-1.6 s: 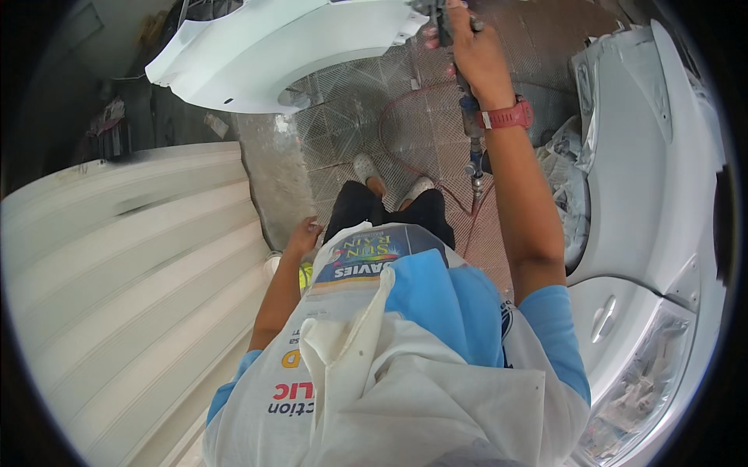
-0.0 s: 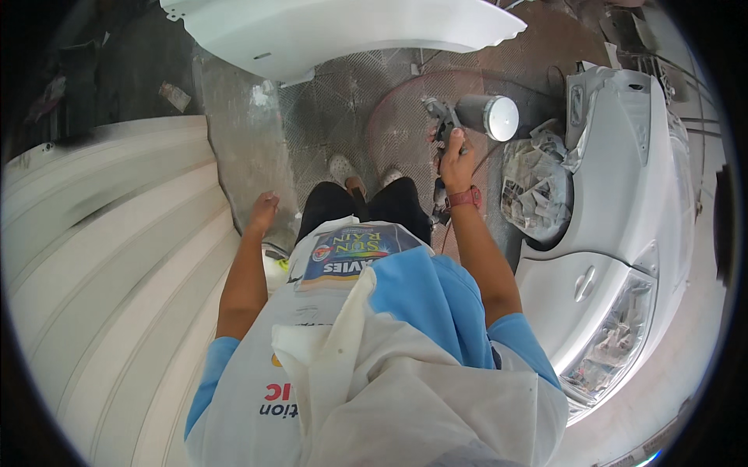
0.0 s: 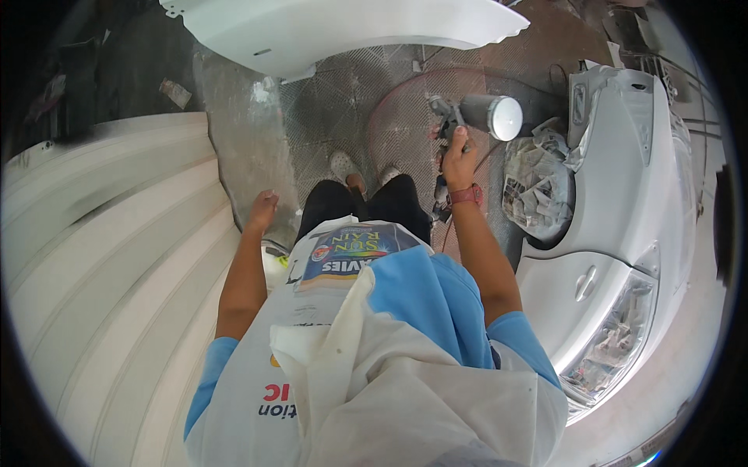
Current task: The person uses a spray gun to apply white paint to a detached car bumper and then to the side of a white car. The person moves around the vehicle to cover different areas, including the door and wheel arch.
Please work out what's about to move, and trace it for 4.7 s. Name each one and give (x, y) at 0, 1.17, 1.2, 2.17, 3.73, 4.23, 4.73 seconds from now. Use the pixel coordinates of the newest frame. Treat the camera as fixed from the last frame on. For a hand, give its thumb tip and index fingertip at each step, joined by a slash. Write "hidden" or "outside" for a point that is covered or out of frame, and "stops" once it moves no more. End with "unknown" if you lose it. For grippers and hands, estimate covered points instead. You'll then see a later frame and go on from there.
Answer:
paint spray gun with metal cup: (462, 118) (358, 94) (357, 93) (304, 102) (294, 113) (360, 112) (361, 94)
red air hose: (445, 241) (394, 176) (393, 177) (336, 180) (300, 214) (309, 159) (321, 161)
left hand: (277, 194)/(276, 193) (356, 261)/(334, 244) (356, 258)/(334, 242) (340, 259)/(331, 243) (149, 258)/(140, 223) (92, 282)/(79, 248) (291, 288)/(291, 291)
right hand: (462, 124)/(441, 130) (359, 72)/(354, 85) (357, 70)/(354, 81) (295, 114)/(300, 109) (287, 125)/(288, 133) (348, 120)/(343, 124) (351, 105)/(346, 116)

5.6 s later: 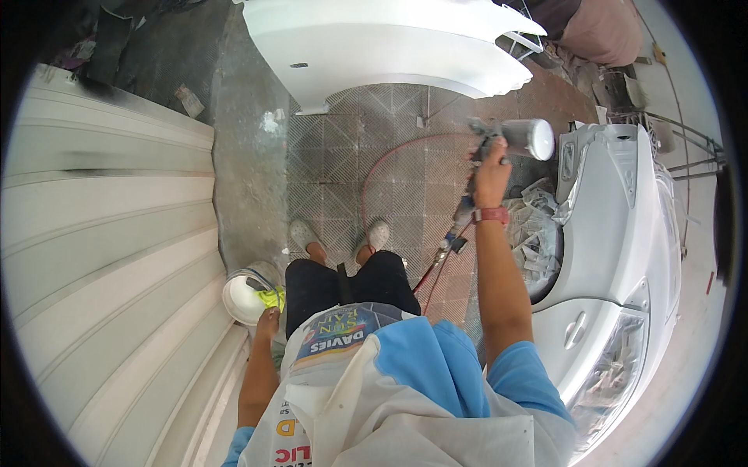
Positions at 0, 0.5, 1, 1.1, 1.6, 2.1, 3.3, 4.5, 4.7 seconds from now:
paint spray gun with metal cup: (500, 137) (319, 107) (496, 129) (521, 137) (568, 134) (350, 76) (564, 81) (564, 25) (599, 48)
red air hose: (421, 283) (353, 271) (415, 294) (429, 293) (440, 264) (376, 277) (441, 277) (467, 278) (490, 269)
left hand: (279, 310)/(276, 312) (246, 287)/(247, 288) (239, 279)/(242, 280) (244, 273)/(247, 274) (258, 251)/(261, 256) (251, 269)/(254, 271) (254, 255)/(258, 260) (263, 261)/(267, 264) (264, 255)/(269, 261)
right hand: (500, 138)/(476, 150) (317, 114)/(309, 140) (489, 130)/(472, 152) (517, 138)/(497, 155) (568, 127)/(548, 131) (335, 87)/(332, 110) (565, 75)/(537, 90) (561, 18)/(536, 42) (601, 39)/(580, 57)

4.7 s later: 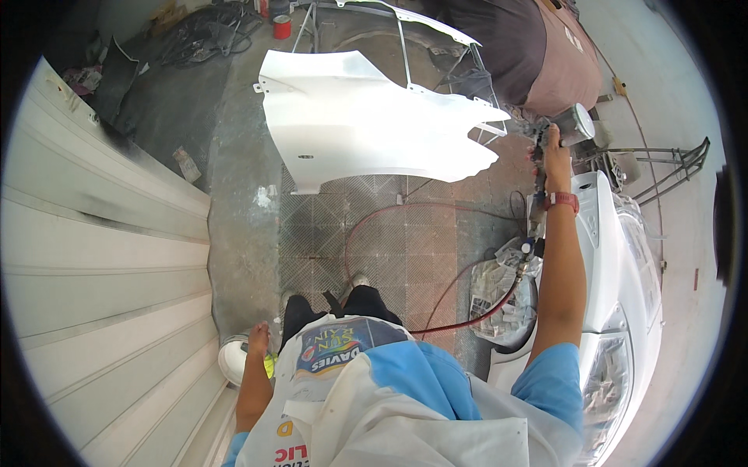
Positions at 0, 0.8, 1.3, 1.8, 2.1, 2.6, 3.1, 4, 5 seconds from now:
paint spray gun with metal cup: (552, 131) (414, 46) (335, 3) (478, 29) (371, 27) (186, 86) (197, 64) (255, 162) (233, 120)
red air hose: (470, 322) (428, 310) (381, 287) (419, 296) (353, 255) (185, 206) (190, 146) (238, 196) (231, 167)
left hand: (265, 322)/(269, 328) (262, 337)/(266, 341) (242, 353)/(248, 357) (241, 315)/(241, 314) (226, 206)/(227, 199) (188, 128)/(196, 117) (190, 68)/(207, 78) (251, 163)/(247, 176) (224, 126)/(228, 140)
right hand: (553, 123)/(536, 141) (405, 38)/(397, 69) outside/(321, 14) (455, 21)/(458, 50) (368, 17)/(362, 53) (145, 101)/(189, 93) (248, 237)/(274, 233) unknown

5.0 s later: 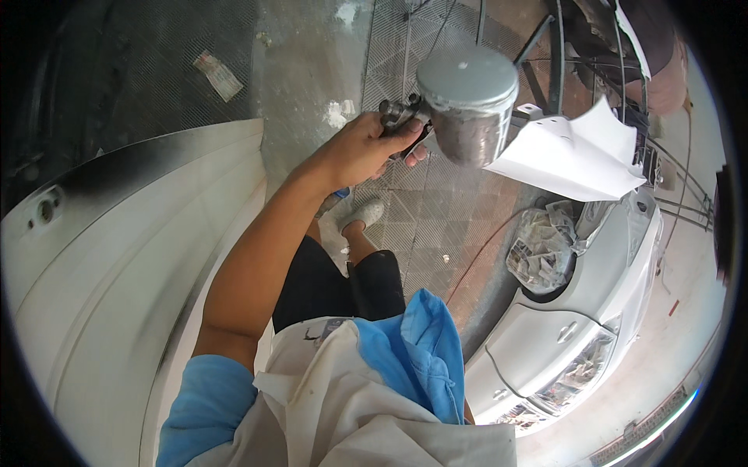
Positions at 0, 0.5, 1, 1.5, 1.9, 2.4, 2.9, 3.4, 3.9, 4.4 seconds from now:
paint spray gun with metal cup: (435, 117) (391, 132) (396, 177) outside (580, 6) (682, 283) (699, 277) (711, 199) (695, 229) (694, 225)
red air hose: (473, 259) (370, 211) (501, 297) (352, 344) (304, 356) (445, 420) (505, 351) (490, 299) (496, 302) (484, 300)
left hand: (418, 129)/(416, 150) (382, 139)/(389, 157) (388, 182)/(389, 195) outside/(505, 12) (588, 30)/(531, 40) (706, 305)/(678, 251) (528, 356)/(536, 310) (438, 300)/(430, 284) (442, 271)/(433, 257) (441, 246)/(429, 230)
right hand: (422, 326)/(426, 317) (414, 323)/(422, 315) (419, 328)/(426, 322) (415, 306)/(424, 298) (415, 293)/(424, 282) (624, 323)/(651, 269) (688, 277)/(681, 256) (703, 210)/(689, 185) (686, 228)/(677, 221) (683, 234)/(672, 220)

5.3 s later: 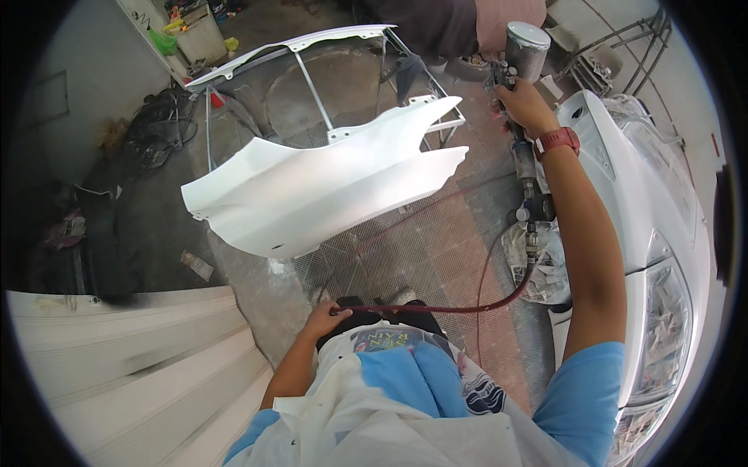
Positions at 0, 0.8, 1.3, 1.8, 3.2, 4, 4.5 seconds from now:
paint spray gun with metal cup: (512, 72) (491, 121) (480, 208) (569, 294) (569, 449) outside outside
red air hose: (439, 309) (428, 311) (405, 314) (387, 302) (511, 364) (518, 415) (517, 436)
left hand: (351, 313)/(338, 312) (358, 308)/(341, 314) (351, 298)/(332, 307) (365, 301)/(340, 303) (525, 321)/(518, 315) (542, 389)/(540, 380) (537, 415)/(534, 407)
right hand: (491, 87)/(492, 94) (469, 149)/(466, 158) (466, 230)/(463, 235) (550, 294)/(544, 288) (571, 442)/(567, 439) outside outside

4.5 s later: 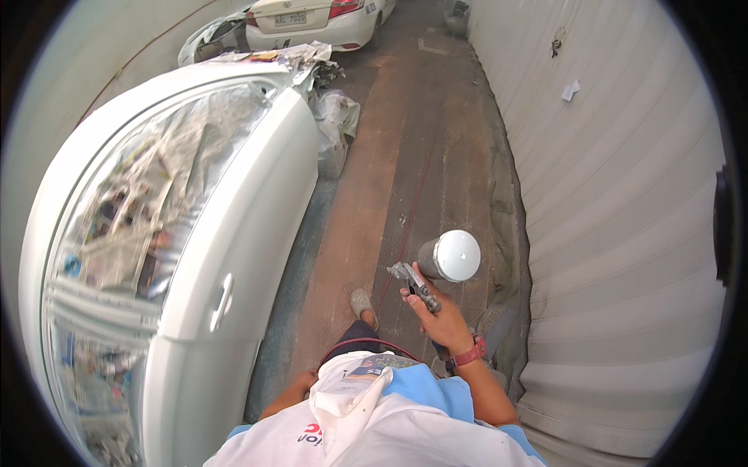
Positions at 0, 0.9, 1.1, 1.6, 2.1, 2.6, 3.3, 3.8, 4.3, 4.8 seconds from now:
paint spray gun with metal cup: (425, 273) (382, 139) (414, 130) (471, 118) (399, 96) (349, 108) (343, 87) (319, 70) (334, 98) (355, 132)
red air hose: (368, 340) (353, 275) (363, 272) (412, 240) (411, 227) (384, 238) (407, 198) (394, 190) (406, 199) (405, 229)
left hand: (324, 372)/(321, 374) (338, 298)/(333, 308) (350, 279)/(342, 290) (382, 269)/(373, 280) (400, 274)/(398, 288) (420, 281)/(425, 298) (456, 226)/(464, 237) (442, 225)/(449, 237) (442, 226)/(453, 238) (443, 244)/(455, 256)
right hand: (411, 297)/(415, 267) (383, 149)/(371, 144) (419, 139)/(403, 134) (474, 125)/(462, 122) (405, 97)/(397, 109) (348, 108)/(347, 124) (340, 87)/(339, 100) (316, 60)/(313, 77) (331, 93)/(331, 108) (355, 131)/(353, 144)

